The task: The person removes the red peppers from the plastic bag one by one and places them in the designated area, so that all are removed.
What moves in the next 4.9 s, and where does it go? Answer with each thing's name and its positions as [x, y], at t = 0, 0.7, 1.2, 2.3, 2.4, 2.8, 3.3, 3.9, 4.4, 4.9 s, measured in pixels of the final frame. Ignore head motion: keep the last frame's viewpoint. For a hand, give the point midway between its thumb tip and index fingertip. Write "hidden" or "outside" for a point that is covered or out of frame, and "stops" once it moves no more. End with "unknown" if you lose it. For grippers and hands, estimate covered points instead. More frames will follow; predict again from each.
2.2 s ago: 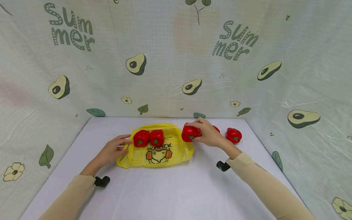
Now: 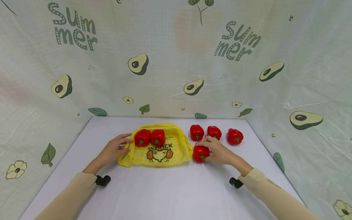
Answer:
red bell pepper: [158, 137] [158, 137] [158, 137] [158, 137] [158, 137] [157, 138] [157, 138] [157, 141] [162, 140] [176, 137]
right hand: [201, 155] [202, 154] [196, 145] [160, 137] [159, 137] [157, 138] [156, 139] [155, 141] [159, 141] [175, 138]

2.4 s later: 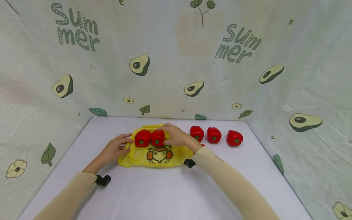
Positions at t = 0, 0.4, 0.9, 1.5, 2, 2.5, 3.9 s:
red bell pepper: [158, 138] [158, 139] [157, 139] [158, 142] [162, 141] [177, 138] [219, 147]
right hand: [159, 138] [157, 139] [156, 139] [155, 142] [160, 141] [176, 139] [221, 149]

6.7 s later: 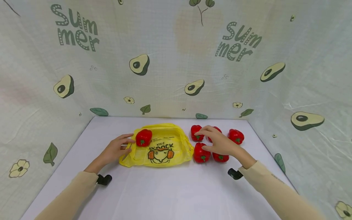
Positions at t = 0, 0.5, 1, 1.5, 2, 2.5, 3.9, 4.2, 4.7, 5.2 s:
red bell pepper: [144, 138] [144, 138] [144, 138] [144, 138] [145, 138] [145, 139] [162, 138] [180, 135] [218, 135] [239, 144]
right hand: [200, 143] [176, 137] [157, 135] [150, 136] [146, 137] [143, 138] [161, 139] [180, 136] [221, 137] [242, 146]

